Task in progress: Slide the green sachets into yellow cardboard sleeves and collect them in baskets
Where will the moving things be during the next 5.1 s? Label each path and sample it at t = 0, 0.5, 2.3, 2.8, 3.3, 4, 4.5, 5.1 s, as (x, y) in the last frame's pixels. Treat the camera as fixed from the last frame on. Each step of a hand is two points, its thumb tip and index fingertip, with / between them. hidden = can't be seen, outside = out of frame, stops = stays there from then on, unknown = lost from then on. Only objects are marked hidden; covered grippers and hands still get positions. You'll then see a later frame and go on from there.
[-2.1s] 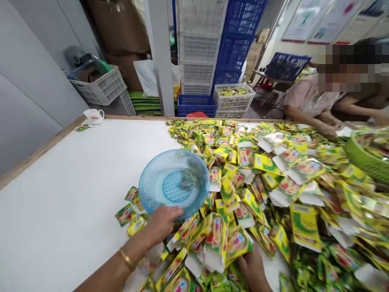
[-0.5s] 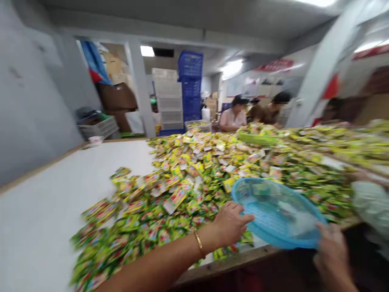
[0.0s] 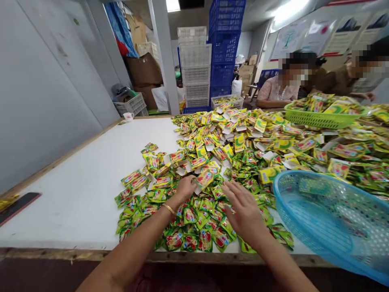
yellow cardboard sleeve: hidden (222, 201) hidden hidden (242, 182) (250, 183) (229, 203) (219, 208)
left hand: (196, 185)/(199, 181) (178, 180)/(178, 182) unknown
right hand: (232, 206)/(224, 188) (221, 204)/(225, 183) unknown

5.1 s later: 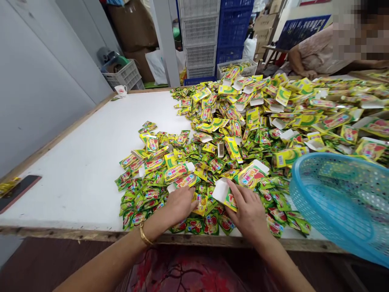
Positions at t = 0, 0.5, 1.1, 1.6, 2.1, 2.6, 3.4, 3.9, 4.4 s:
yellow cardboard sleeve: (226, 195) (220, 199) (208, 192) (208, 185) (216, 192) (255, 194) (363, 201) stops
yellow cardboard sleeve: (233, 149) (233, 149) (233, 149) (233, 149) (233, 149) (233, 149) (233, 149) (215, 154) (230, 172)
small yellow-green sachet: (199, 204) (189, 191) (202, 172) (202, 173) (212, 176) hidden hidden hidden hidden
small yellow-green sachet: hidden hidden hidden hidden hidden hidden hidden (197, 161) (214, 187)
left hand: (196, 201)/(194, 198) (192, 193)/(191, 185) (206, 170)/(203, 167) (207, 172)/(202, 169) (208, 185)/(212, 184) (218, 194)/(225, 187) (210, 153)/(214, 151) (201, 153)/(196, 159) (218, 194)/(218, 194)
right hand: (226, 201)/(228, 180) (215, 207)/(218, 185) (203, 196)/(215, 173) (210, 184)/(222, 166) (212, 192)/(215, 172) (216, 187)/(213, 171) (238, 174)/(235, 157) (217, 154)/(209, 146) (224, 173)/(230, 158)

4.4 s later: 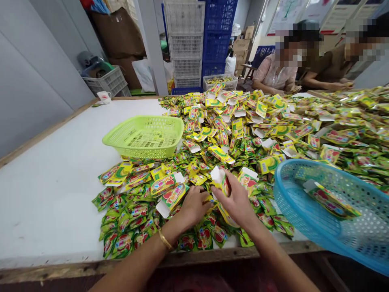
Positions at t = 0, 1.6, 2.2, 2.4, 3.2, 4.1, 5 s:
yellow cardboard sleeve: (221, 181) (197, 205) (205, 205) (208, 202) (354, 171) (336, 200) (336, 200)
yellow cardboard sleeve: (226, 215) (226, 215) (226, 215) (226, 215) (226, 215) (221, 209) (209, 208)
small yellow-green sachet: (205, 197) (192, 196) (201, 192) (206, 191) hidden hidden hidden
small yellow-green sachet: hidden hidden hidden hidden hidden (199, 210) (192, 193)
left hand: (210, 205)/(210, 205) (202, 200)/(202, 195) (202, 195)/(207, 189) (205, 194)/(210, 196) (197, 192)/(204, 190) (198, 214)/(202, 206) (197, 194)/(195, 187)
right hand: (216, 184)/(221, 168) (190, 217)/(198, 187) (203, 207)/(209, 184) (202, 204)/(211, 181) (330, 168)/(388, 145) (221, 217)/(220, 196) (206, 214)/(211, 192)

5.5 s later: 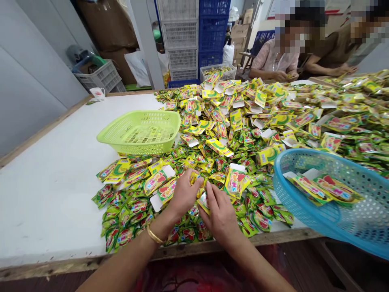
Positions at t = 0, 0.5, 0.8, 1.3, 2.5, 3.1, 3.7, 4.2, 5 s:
yellow cardboard sleeve: (204, 201) (205, 200) (207, 197) (207, 199) (218, 203) (312, 186) stops
yellow cardboard sleeve: (235, 181) (235, 181) (235, 181) (235, 181) (235, 181) (230, 181) (238, 183) (218, 194) (209, 200)
small yellow-green sachet: (196, 178) (197, 180) (197, 184) (201, 190) hidden hidden hidden hidden hidden
small yellow-green sachet: hidden hidden hidden hidden hidden hidden hidden (210, 171) (199, 189)
left hand: (200, 177)/(200, 178) (200, 175)/(199, 177) (202, 183)/(207, 179) (204, 194)/(203, 200) (206, 195)/(214, 196) (204, 168)/(205, 173) (222, 182)/(222, 185) (206, 169)/(200, 172) (197, 186)/(206, 186)
right hand: (200, 205)/(207, 182) (201, 205)/(205, 181) (202, 201)/(209, 179) (203, 206)/(212, 182) (213, 209)/(221, 187) (220, 188)/(230, 171) (238, 189)/(243, 173) (217, 198)/(221, 178) (207, 204)/(207, 182)

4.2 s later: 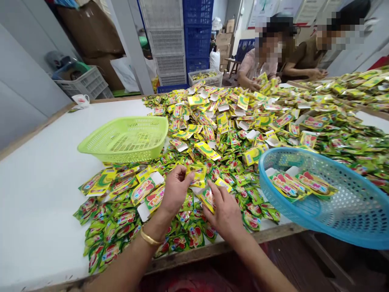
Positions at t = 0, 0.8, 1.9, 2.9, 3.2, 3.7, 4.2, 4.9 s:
yellow cardboard sleeve: (207, 198) (198, 205) (202, 207) (268, 179) (246, 184) (224, 187) (231, 190) (321, 185)
small yellow-green sachet: (196, 175) (187, 195) (194, 202) hidden hidden hidden hidden hidden
small yellow-green sachet: hidden hidden hidden (195, 171) (224, 190) hidden hidden hidden
left hand: (192, 173)/(187, 177) (185, 192)/(194, 191) (194, 203)/(200, 209) (195, 175)/(203, 173) (231, 184)/(239, 180) (232, 203)/(229, 215) (215, 189)/(221, 185) (187, 165)/(184, 168)
right hand: (206, 202)/(208, 181) (196, 209)/(194, 187) (197, 214)/(201, 189) (259, 182)/(284, 157) (246, 186)/(259, 161) (225, 199)/(229, 175) (233, 194)/(241, 169) (220, 199)/(202, 188)

